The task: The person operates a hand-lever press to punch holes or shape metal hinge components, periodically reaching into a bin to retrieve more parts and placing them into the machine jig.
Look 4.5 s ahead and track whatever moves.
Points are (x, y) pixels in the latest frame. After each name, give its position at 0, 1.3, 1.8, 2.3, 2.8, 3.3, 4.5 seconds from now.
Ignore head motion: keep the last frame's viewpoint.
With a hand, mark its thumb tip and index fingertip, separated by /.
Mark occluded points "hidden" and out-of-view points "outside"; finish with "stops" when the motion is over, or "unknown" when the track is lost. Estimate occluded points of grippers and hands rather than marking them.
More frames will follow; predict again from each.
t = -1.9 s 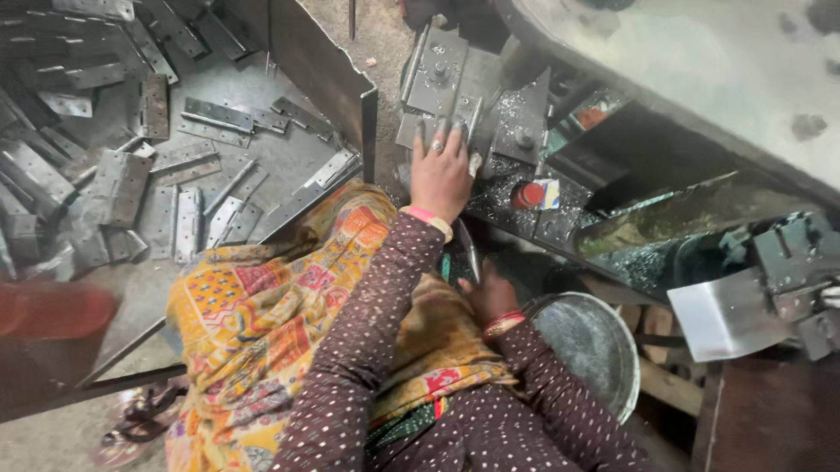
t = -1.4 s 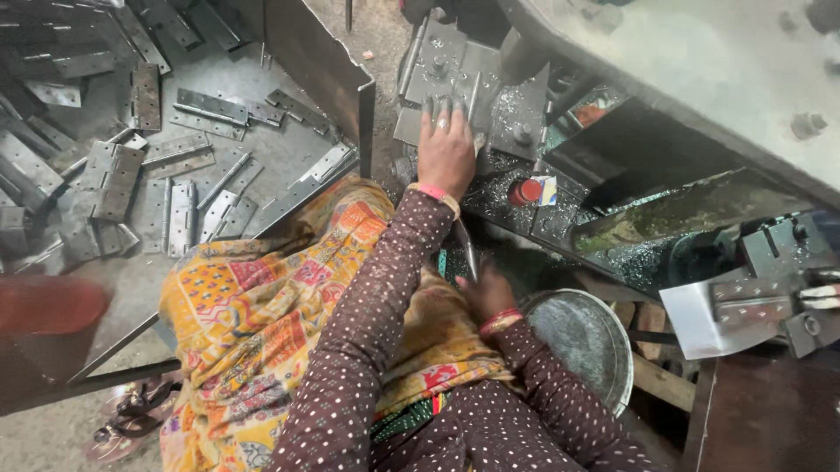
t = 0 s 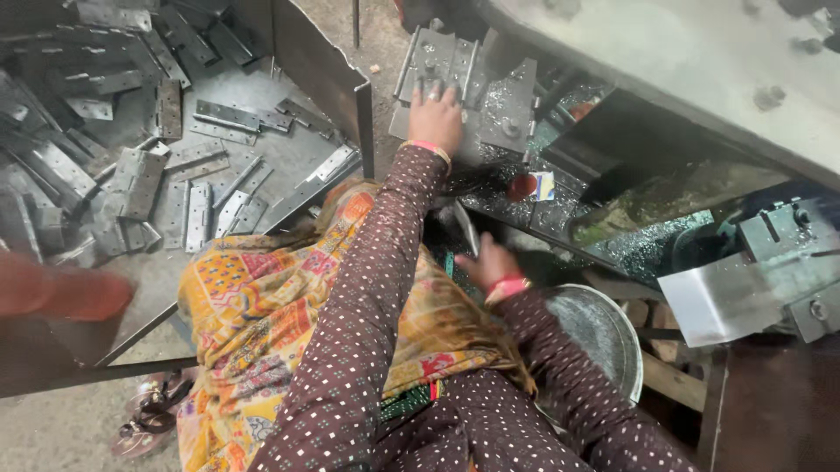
steel hinge: (136, 184) (136, 184) (136, 184) (139, 176) (318, 151) (441, 136) (453, 95)
left hand: (455, 115)/(455, 106) (323, 240)/(320, 211) (160, 210)/(150, 198) (146, 197)/(139, 187) (284, 170)/(272, 145) (433, 178)/(417, 156) (452, 129)/(448, 113)
right hand: (458, 263)/(482, 250) (463, 249)/(496, 227) (464, 250)/(494, 232) (469, 248)/(501, 229) (457, 242)/(488, 228) stops

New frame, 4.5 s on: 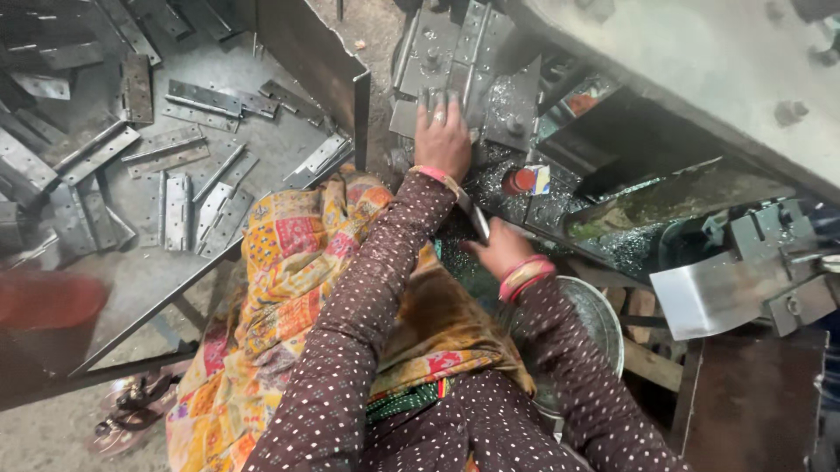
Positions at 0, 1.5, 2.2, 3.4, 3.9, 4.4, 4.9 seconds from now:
steel hinge: (463, 92) (464, 85) (424, 114) (459, 88) (456, 106) (458, 91) (461, 79)
left hand: (462, 127)/(457, 110) (453, 142)/(452, 129) (474, 121)/(476, 112) (456, 126)/(449, 101) (452, 142)/(442, 122) (453, 128)/(443, 112) (455, 122)/(450, 112)

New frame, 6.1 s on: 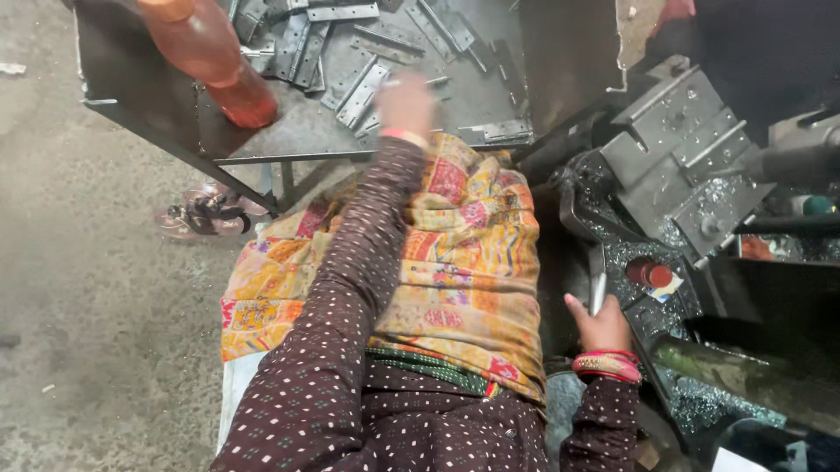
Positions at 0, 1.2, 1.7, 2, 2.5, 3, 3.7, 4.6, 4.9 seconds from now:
metal press lever handle: (597, 278) (602, 282) (593, 271) (596, 267) (595, 267) (598, 268) (574, 279) (596, 262) (577, 272)
steel hinge: (361, 94) (368, 66) (511, 70) (681, 144) (669, 141) (672, 150) (698, 171) (708, 148) (715, 144)
left hand: (421, 94)/(419, 91) (360, 87)/(360, 68) (485, 82)/(494, 50) (633, 164)/(664, 147) (622, 161)/(641, 126) (631, 158)/(638, 127) (647, 206)/(662, 186) (663, 180)/(675, 164) (666, 179)/(672, 163)
right hand: (568, 296)/(593, 308) (576, 297)/(602, 308) (566, 287)/(592, 298) (568, 283)/(595, 296) (566, 284)/(594, 296) (568, 286)/(596, 296) (553, 296)/(574, 300) (569, 280)/(599, 287) (553, 292)/(567, 291)

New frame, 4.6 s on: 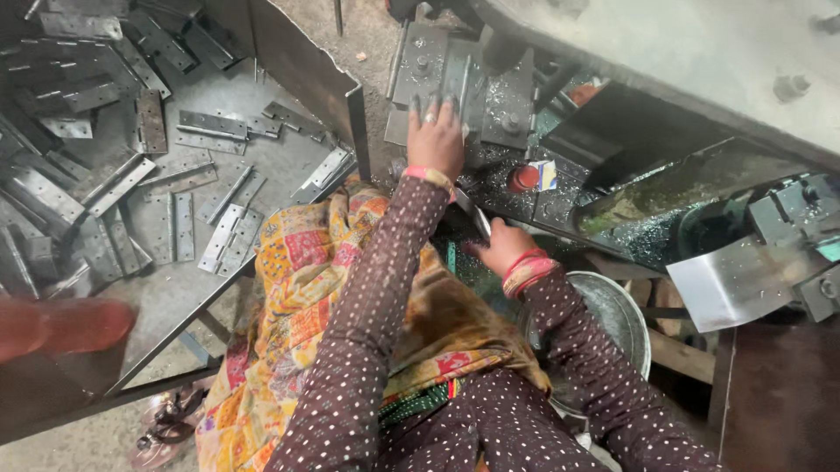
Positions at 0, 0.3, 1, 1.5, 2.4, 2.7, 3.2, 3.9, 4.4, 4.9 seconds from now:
metal press lever handle: (478, 219) (471, 238) (473, 225) (473, 225) (474, 228) (468, 238) (468, 233) (481, 219) (483, 241) (483, 239)
steel hinge: (459, 87) (463, 79) (453, 79) (451, 134) (453, 120) (452, 115) (453, 91) (465, 65) stops
left hand: (455, 131)/(453, 112) (458, 128)/(453, 112) (446, 140)/(447, 125) (468, 160)/(468, 155) (451, 163)/(448, 144) (454, 156)/(447, 137) (453, 147)/(448, 127) (459, 112)/(456, 101) (370, 154)/(366, 142) (234, 256)/(207, 237)
right hand: (469, 249)/(497, 234) (464, 270)/(478, 256) (463, 255)/(493, 243) (463, 260)/(494, 246) (466, 258)/(493, 245) (461, 269)/(486, 254) (461, 267)/(485, 254) (472, 249)/(499, 234) (471, 264)/(495, 255) (472, 267)/(497, 261)

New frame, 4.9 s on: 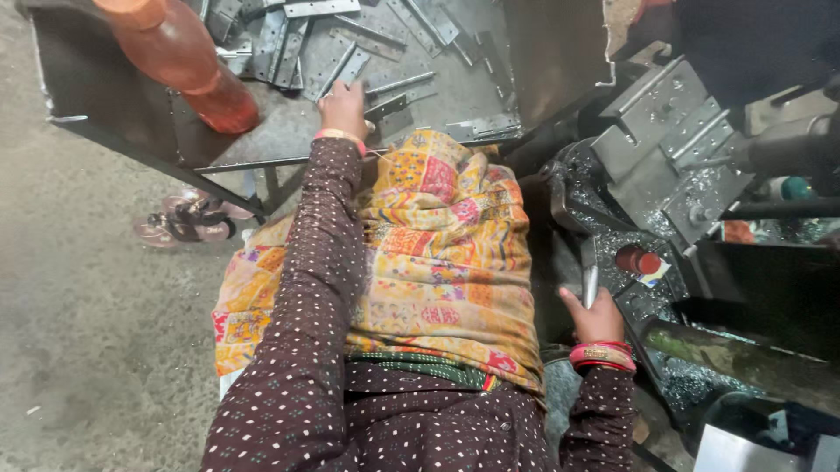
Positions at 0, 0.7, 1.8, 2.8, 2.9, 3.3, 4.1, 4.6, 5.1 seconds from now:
metal press lever handle: (589, 275) (589, 268) (573, 272) (573, 263) (564, 266) (569, 262) (586, 258) (592, 257) (584, 262)
steel hinge: (371, 118) (626, 128) (678, 165) (694, 137) (693, 139) (706, 120) (677, 215) (684, 146) (683, 162)
left hand: (367, 127)/(361, 94) (620, 167)/(643, 140) (648, 191)/(650, 174) (665, 169)/(667, 151) (660, 173)/(659, 155) (670, 149)/(672, 137) (644, 220)/(658, 213) (648, 166)/(661, 147) (646, 197)/(656, 178)
right hand: (562, 290)/(583, 300) (563, 281)/(589, 291) (552, 286)/(576, 285) (546, 282)/(576, 283) (539, 287)/(566, 285) (541, 286)/(573, 285) (558, 276)/(589, 284) stops

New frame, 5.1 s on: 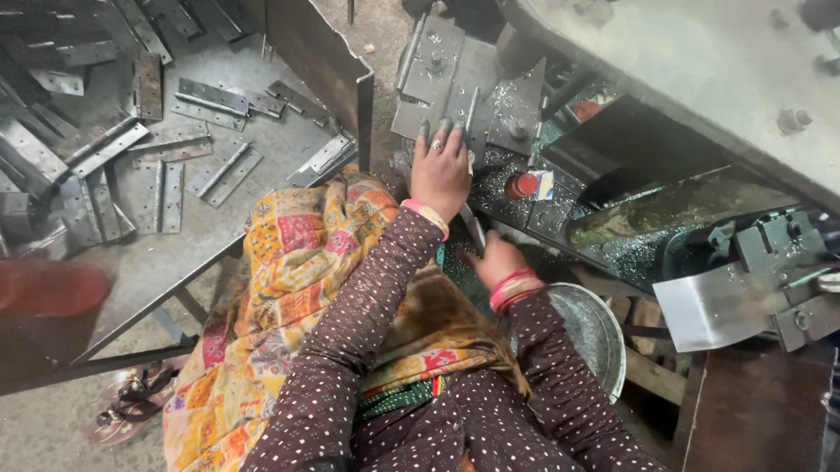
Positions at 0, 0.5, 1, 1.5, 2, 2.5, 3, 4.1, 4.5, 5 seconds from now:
metal press lever handle: (475, 231) (476, 227) (481, 228) (473, 228) (477, 226) (485, 248) (485, 239) (476, 231) (476, 232) (463, 244)
steel hinge: (466, 118) (464, 99) (477, 84) (469, 91) (473, 77) stops
steel hinge: (228, 174) (228, 174) (228, 174) (228, 174) (228, 174) (228, 174) (237, 176) (456, 141) (465, 124) (463, 119)
left hand: (464, 159)/(462, 139) (462, 137)/(458, 119) (476, 123)/(469, 106) (469, 133)/(463, 120) (464, 117)/(464, 104) (406, 144)/(410, 122) (247, 195)/(214, 170) (461, 179)/(441, 148) (475, 145)/(457, 128) (460, 158)/(455, 139)
right hand: (460, 256)/(489, 246) (465, 254)/(491, 243) (466, 256)/(494, 241) (458, 259)/(487, 245) (463, 258)/(491, 240) (466, 268)/(495, 252) (471, 268)/(498, 256) (462, 256)/(491, 248) (462, 260)/(491, 250) (459, 275)/(484, 262)

